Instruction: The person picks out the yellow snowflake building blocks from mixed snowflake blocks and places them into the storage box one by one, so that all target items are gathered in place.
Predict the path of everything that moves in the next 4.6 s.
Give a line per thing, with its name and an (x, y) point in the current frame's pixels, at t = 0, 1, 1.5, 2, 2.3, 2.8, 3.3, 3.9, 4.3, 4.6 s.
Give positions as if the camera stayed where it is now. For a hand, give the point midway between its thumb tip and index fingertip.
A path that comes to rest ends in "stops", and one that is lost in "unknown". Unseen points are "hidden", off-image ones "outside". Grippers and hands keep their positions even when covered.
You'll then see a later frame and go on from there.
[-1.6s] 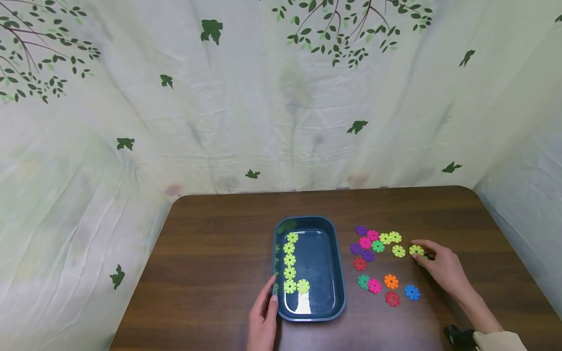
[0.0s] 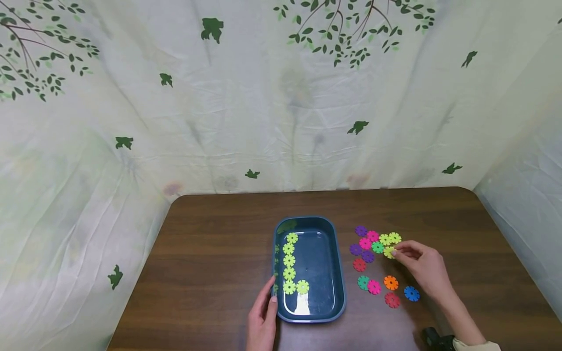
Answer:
yellow snowflake block: (390, 253) (353, 250) (333, 256) (314, 260) (306, 263) (301, 266) (301, 268) stops
right hand: (384, 250) (348, 252) (329, 256) (310, 260) (300, 264) (293, 263) stops

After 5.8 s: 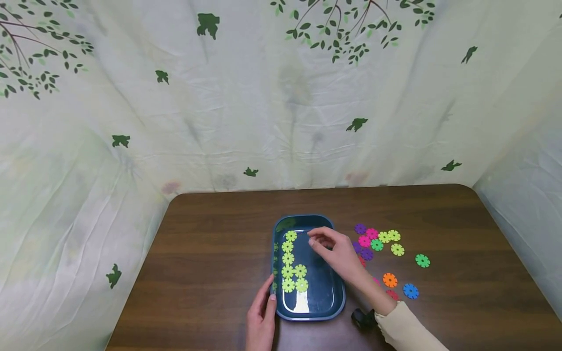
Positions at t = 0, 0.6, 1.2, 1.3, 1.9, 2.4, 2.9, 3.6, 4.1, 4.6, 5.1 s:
yellow snowflake block: (398, 250) (398, 250) (398, 250) (398, 250) (398, 250) (397, 250) (398, 251) (386, 254) (367, 253) (351, 247) (333, 245)
right hand: (300, 238) (337, 242) (373, 252) (377, 251) (388, 249) (388, 251) (388, 252) (380, 251) (361, 250) (345, 245) (328, 243)

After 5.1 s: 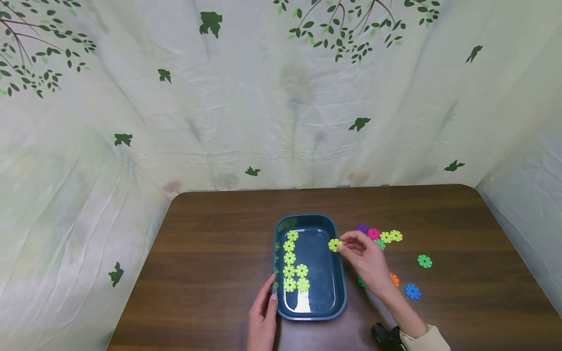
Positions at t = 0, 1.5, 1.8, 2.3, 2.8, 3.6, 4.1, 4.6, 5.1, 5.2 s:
yellow snowflake block: (335, 245) (302, 250) (302, 251) (300, 256) stops
right hand: (330, 243) (292, 247) (292, 247) (290, 251) (290, 252) (289, 250) (287, 233) (295, 236) (318, 242) (323, 244)

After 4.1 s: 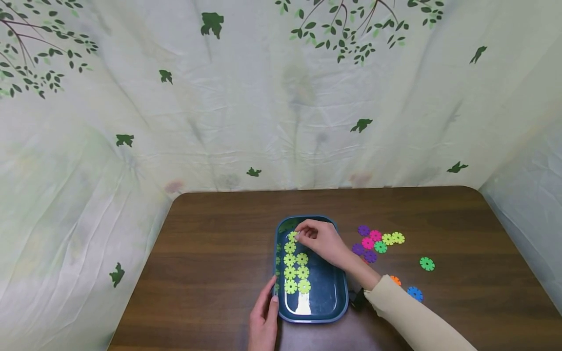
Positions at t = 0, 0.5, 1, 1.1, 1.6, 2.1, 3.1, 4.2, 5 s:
yellow snowflake block: (398, 238) (398, 238) (398, 238) (398, 238) (398, 238) (398, 238) (398, 238) (400, 241) (388, 245)
right hand: (288, 235) (297, 237) (320, 244) (324, 245) (349, 251) (376, 244) (386, 237) (391, 239) (382, 241)

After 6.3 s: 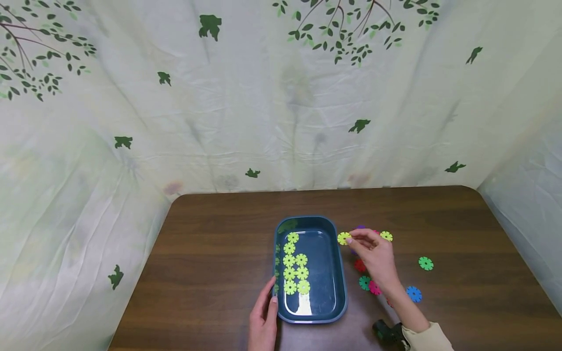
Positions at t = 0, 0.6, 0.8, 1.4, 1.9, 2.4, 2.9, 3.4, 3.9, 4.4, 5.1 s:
yellow snowflake block: (344, 239) (320, 241) (312, 241) (299, 243) (299, 241) (301, 244) stops
right hand: (340, 237) (317, 240) (308, 239) (293, 242) (292, 240) (292, 242) (292, 244) (292, 245) (288, 237) (287, 226) (305, 235)

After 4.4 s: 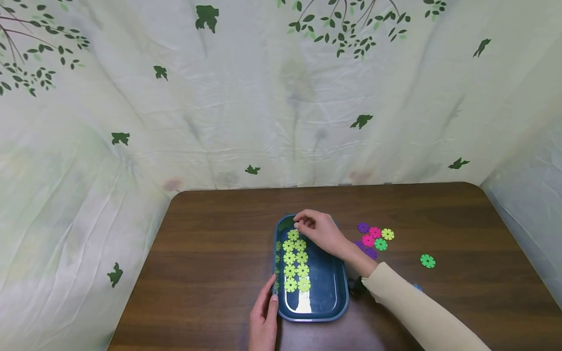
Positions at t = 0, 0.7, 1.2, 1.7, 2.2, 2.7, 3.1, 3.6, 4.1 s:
yellow snowflake block: (387, 234) (387, 234) (387, 234) (387, 234) (387, 234) (389, 235) (389, 235) (372, 231) (349, 229)
right hand: (287, 224) (306, 233) (332, 238) (365, 234) (378, 231) (378, 234) (382, 233) (367, 229) (344, 227)

